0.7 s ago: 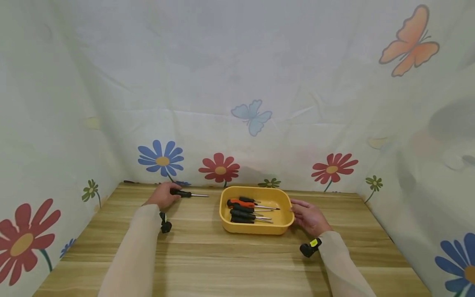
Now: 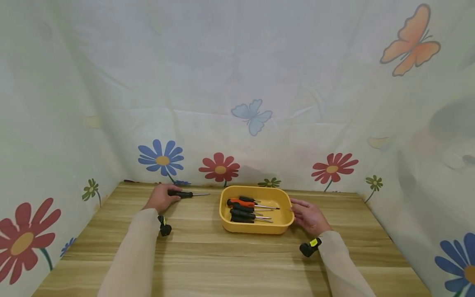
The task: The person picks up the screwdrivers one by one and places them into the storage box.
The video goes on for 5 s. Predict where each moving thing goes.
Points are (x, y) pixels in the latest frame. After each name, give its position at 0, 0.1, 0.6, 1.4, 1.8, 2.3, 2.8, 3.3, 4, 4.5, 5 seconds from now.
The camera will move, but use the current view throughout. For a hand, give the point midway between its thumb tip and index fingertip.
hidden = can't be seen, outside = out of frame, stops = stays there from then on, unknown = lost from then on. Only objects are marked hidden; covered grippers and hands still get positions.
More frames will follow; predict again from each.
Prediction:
black-handled screwdriver: (189, 195) (189, 195) (191, 194) (198, 190) (204, 187) (212, 185) (220, 183) (228, 184) (240, 191) (243, 195) (247, 198)
left hand: (178, 192) (179, 192) (181, 191) (186, 189) (192, 186) (199, 183) (207, 182) (216, 182) (227, 187) (231, 190) (236, 193)

